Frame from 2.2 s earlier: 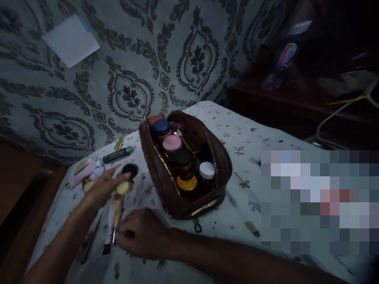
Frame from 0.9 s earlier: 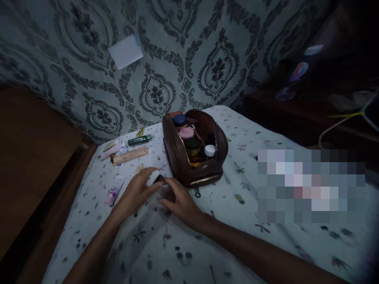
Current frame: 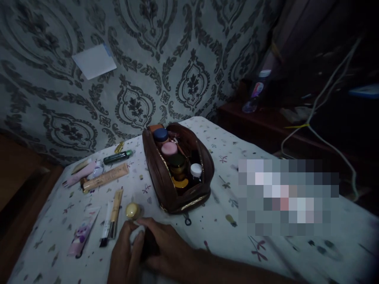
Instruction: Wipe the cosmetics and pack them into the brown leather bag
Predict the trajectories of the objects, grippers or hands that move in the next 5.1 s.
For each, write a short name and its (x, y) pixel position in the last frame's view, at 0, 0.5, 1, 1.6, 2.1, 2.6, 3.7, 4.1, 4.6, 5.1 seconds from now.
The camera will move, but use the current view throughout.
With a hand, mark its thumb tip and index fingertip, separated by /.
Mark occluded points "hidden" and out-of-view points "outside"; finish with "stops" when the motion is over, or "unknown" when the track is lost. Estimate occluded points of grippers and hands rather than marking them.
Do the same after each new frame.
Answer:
small jar with gold lid: (133, 211) (133, 211) (135, 220) (137, 233) (140, 247) (138, 253) (182, 163) (182, 172) (179, 176) (173, 182)
small jar with black lid: (148, 243) (142, 238) (143, 234) hidden hidden hidden (142, 234) stops
white wipe: (136, 234) (120, 230) (135, 213) (143, 233) (126, 235) (130, 259) (135, 254) (142, 252) (129, 241) (117, 230)
left hand: (142, 231)/(144, 230) (125, 223)/(126, 223) (136, 216)/(137, 201) (147, 229)/(144, 216) (127, 221)/(127, 218) (128, 235)/(130, 233) (140, 244)/(142, 263) (145, 255)/(143, 236) unknown
right hand: (144, 266)/(133, 221) (140, 255)/(137, 234) (138, 257)/(138, 224) (148, 239)/(138, 213) (135, 261)/(133, 235) (138, 258)/(132, 230) (179, 171)/(171, 157) (183, 178)/(180, 171) (184, 178)/(181, 175) (187, 154)/(184, 159)

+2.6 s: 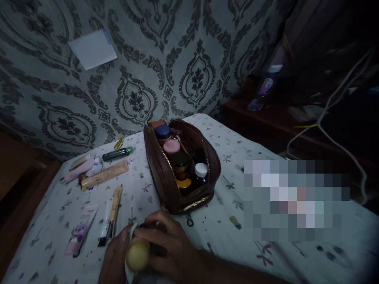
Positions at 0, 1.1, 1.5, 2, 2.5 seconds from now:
small jar with gold lid: (138, 256) (188, 163) (185, 172) (183, 176) (179, 183)
white wipe: (130, 260) (135, 257) (142, 254) (129, 243) (116, 231)
left hand: (128, 236)/(129, 233) (141, 248)/(143, 267) (145, 258)/(143, 237) unknown
right hand: (138, 262)/(132, 232) (185, 171)/(176, 156) (187, 178)/(184, 171) (188, 178)/(185, 174) (195, 154)/(191, 159)

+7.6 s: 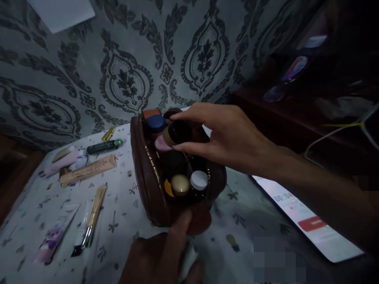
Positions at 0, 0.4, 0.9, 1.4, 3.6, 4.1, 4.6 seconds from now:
small jar with black lid: (177, 134) (176, 143) (171, 169) (162, 154) (174, 116) (162, 121) (150, 137)
white wipe: (188, 259) (183, 256) (176, 251) (168, 247) hidden hidden (168, 247)
left hand: (186, 258)/(179, 213) (191, 263)/(186, 231) (180, 256)/(185, 214) (168, 235)/(176, 211) unknown
right hand: (174, 143)/(165, 121) (175, 152)/(166, 132) (175, 180)/(163, 163) (159, 165)/(157, 157) (170, 124)/(164, 110) (159, 133)/(150, 117) (151, 146)/(143, 137)

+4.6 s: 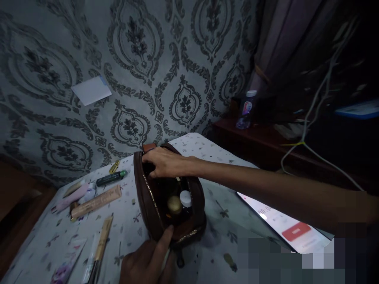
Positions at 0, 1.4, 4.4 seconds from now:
white wipe: (166, 259) (161, 280) hidden
brown leather bag: (169, 196) (161, 199) (170, 187)
left hand: (167, 250)/(171, 228) (163, 270)/(167, 249) (154, 256)/(161, 233)
right hand: (150, 174)/(143, 168) (156, 228)/(153, 218) (190, 254)/(183, 260)

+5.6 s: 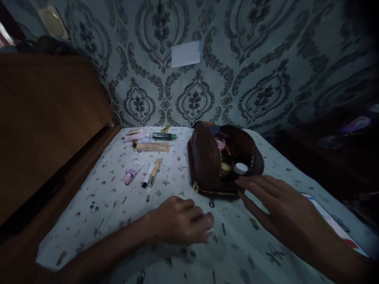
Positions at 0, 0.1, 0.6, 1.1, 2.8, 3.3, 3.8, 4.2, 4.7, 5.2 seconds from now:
white wipe: (209, 232) (188, 214) (133, 169) (132, 172) hidden hidden (160, 122) (166, 161) (164, 193) (153, 194)
small gold and dark bottle: (135, 144) (135, 144) (135, 144) (135, 144) hidden hidden (161, 134) (168, 175) (172, 197) (159, 200)
left hand: (209, 226)/(209, 217) (188, 215)/(190, 208) (134, 171)/(136, 166) (131, 175)/(131, 170) (166, 128)/(164, 124) (167, 127)/(165, 124) (167, 123)/(165, 127) (175, 158)/(173, 166) (163, 179)/(165, 181) (158, 178)/(157, 187)
right hand: (243, 193)/(233, 185) (240, 201)/(228, 192) (158, 208)/(153, 209) (154, 210)/(148, 212) unknown

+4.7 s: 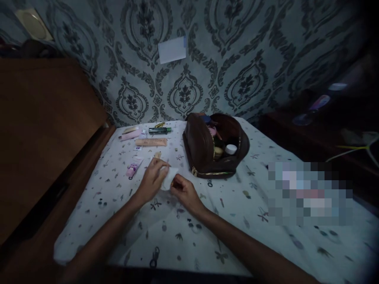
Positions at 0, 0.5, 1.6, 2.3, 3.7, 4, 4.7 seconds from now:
white wipe: (169, 178) (159, 182) (162, 181) (159, 185) (165, 176) (165, 183) (158, 178)
small gold and dark bottle: (175, 184) (163, 189) (166, 180) (164, 184) (169, 189) (172, 185) (171, 175)
left hand: (166, 166)/(168, 168) (162, 167)/(161, 176) (161, 168)/(169, 178) (161, 167)/(169, 175) (170, 175)/(172, 173) (168, 173)/(171, 178) (167, 175)/(170, 172)
right hand: (167, 185)/(168, 184) (162, 194)/(160, 187) (164, 191)/(170, 184) (166, 189)/(167, 185) (170, 180)/(175, 176) (174, 177)/(176, 172) (179, 173)/(181, 174)

